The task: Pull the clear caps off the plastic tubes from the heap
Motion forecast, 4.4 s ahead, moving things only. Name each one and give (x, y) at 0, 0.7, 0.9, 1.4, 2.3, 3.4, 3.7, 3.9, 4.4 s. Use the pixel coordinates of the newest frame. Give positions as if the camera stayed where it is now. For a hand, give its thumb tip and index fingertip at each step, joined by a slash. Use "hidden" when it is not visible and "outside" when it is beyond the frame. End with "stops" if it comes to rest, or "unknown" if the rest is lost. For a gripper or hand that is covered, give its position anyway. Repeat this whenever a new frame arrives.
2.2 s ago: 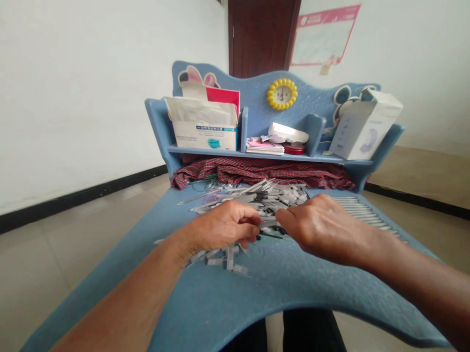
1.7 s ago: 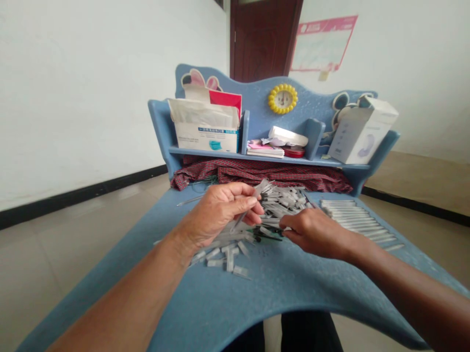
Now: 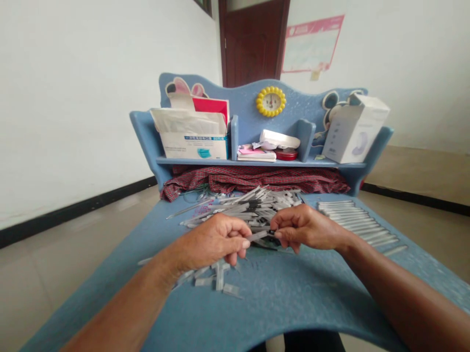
translucent plastic pen tube: (255, 237) (256, 242) (257, 243) (259, 247) (262, 242) stops
small black end plug: (272, 232) (271, 239) (271, 241) (272, 245) hidden hidden hidden (277, 237) hidden
left hand: (255, 246)/(253, 246) (255, 251)/(253, 255) (256, 252)/(253, 256) (258, 254)/(254, 264) (260, 249)/(257, 255) (261, 248)/(258, 249) stops
right hand: (275, 239)/(275, 238) (276, 246)/(276, 246) (277, 247)/(276, 248) (277, 252)/(275, 252) (276, 246)/(278, 251) (275, 240)/(284, 247) (275, 241)/(284, 250) (275, 244)/(279, 246) (274, 242)/(285, 252)

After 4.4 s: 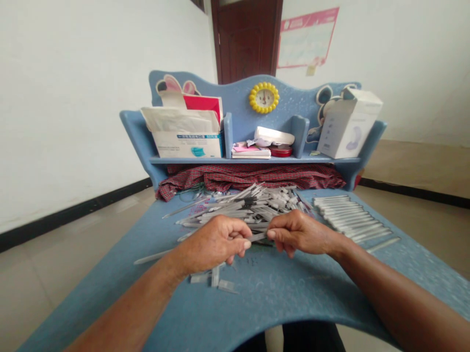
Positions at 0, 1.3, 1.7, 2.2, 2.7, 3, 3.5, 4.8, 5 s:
translucent plastic pen tube: (255, 238) (258, 223) (253, 225) (237, 207) (227, 207) (220, 204) (220, 202) (221, 204) (224, 206)
clear pen cap: hidden hidden hidden hidden hidden (234, 256) (255, 221) (245, 227) (246, 229)
left hand: (255, 245)/(252, 246) (252, 231)/(254, 233) (244, 234)/(246, 240) (241, 215)/(240, 219) (237, 211)/(230, 213) (230, 206)/(225, 208) (228, 203)/(224, 205) (228, 203)/(224, 205) (232, 206)/(227, 207)
right hand: (267, 238)/(278, 248) (269, 223)/(274, 233) (269, 215)/(276, 231) (256, 249)/(254, 251) (229, 267)/(240, 263) (239, 261)/(243, 266) (250, 233)/(255, 227) (246, 230)/(246, 216) (245, 230)/(245, 217)

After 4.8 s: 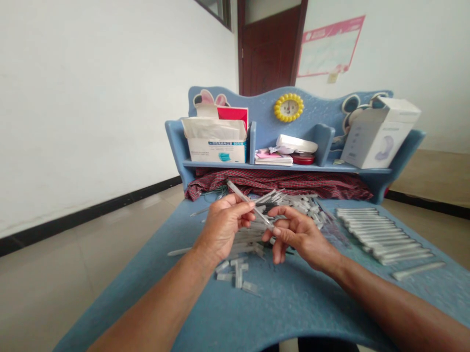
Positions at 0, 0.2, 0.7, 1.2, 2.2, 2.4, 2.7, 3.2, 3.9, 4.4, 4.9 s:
translucent plastic pen tube: (250, 204) (252, 206) (250, 209) (253, 212) (286, 228) (317, 235) (398, 257) (398, 256) (396, 263) (394, 270) (419, 267)
clear pen cap: (272, 228) (273, 230) (270, 232) (271, 232) (271, 257) (299, 245) hidden hidden hidden hidden hidden
left hand: (256, 204)/(252, 206) (260, 207)/(255, 208) (258, 213)/(255, 213) (261, 215)/(257, 216) (274, 217)/(261, 230) (274, 216)/(270, 233) (285, 232)/(275, 249) (288, 234)/(277, 250) (278, 229)/(269, 240) (275, 229)/(265, 241) (265, 224)/(256, 233)
right hand: (273, 231)/(271, 218) (273, 230)/(271, 219) (271, 234)/(268, 221) (274, 234)/(271, 224) (278, 238)/(267, 241) (316, 234)/(308, 240) (423, 253)/(408, 257) (419, 256)/(405, 260) unknown

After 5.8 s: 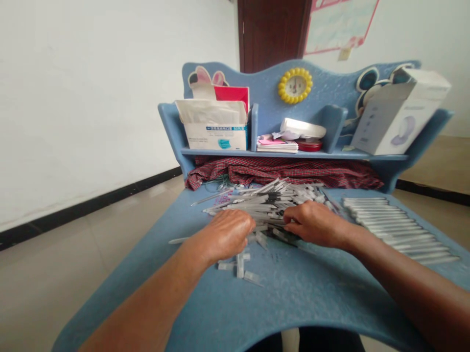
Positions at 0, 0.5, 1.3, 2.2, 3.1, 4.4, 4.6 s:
translucent plastic pen tube: hidden hidden (266, 210) (261, 212) (252, 224) (263, 220) (263, 221)
left hand: (241, 238)/(244, 243) (248, 229)/(248, 233) (252, 215)/(253, 218) (269, 215)/(270, 215) (268, 212)/(266, 210) (271, 221)/(274, 221) (271, 221)/(274, 223)
right hand: (290, 227)/(292, 230) (293, 230)/(293, 230) (296, 215)/(299, 219) (294, 213)/(284, 211) (284, 214)/(284, 217) (292, 203)/(288, 201) (291, 204)/(288, 202)

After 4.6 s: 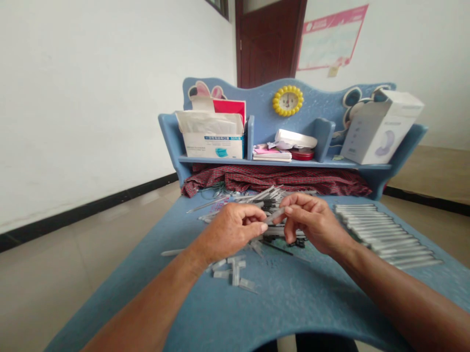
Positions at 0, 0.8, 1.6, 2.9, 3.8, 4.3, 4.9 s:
translucent plastic pen tube: (258, 228) (266, 216) (241, 199) (251, 208) (266, 223) (275, 229) (276, 230)
clear pen cap: hidden hidden (263, 229) (268, 236) (268, 247) (273, 250) (272, 252)
left hand: (266, 228)/(269, 230) (263, 221)/(263, 222) (238, 185)/(232, 182) (251, 192)/(250, 194) (273, 215)/(272, 213) (285, 228)/(285, 224) (286, 231)/(286, 227)
right hand: (285, 210)/(282, 209) (281, 218)/(279, 216) (265, 230)/(265, 230) (265, 232)/(270, 239) (272, 253)/(275, 255) (303, 242)/(302, 247) (298, 241)/(294, 244)

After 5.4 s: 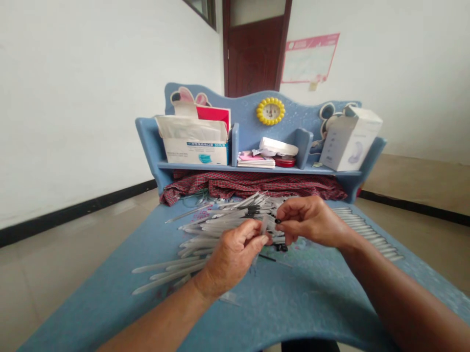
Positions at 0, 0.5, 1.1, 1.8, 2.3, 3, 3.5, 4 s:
translucent plastic pen tube: (263, 230) (267, 227) (272, 231) stops
left hand: (267, 239)/(268, 242) (271, 242)/(275, 240) (273, 244)/(273, 249) stops
right hand: (278, 230)/(279, 227) (284, 221)/(288, 232) (286, 226)/(293, 235) (287, 221)/(291, 232) (286, 223)/(287, 234) (284, 226)/(292, 237) (278, 226)/(283, 230) (277, 226)/(286, 231)

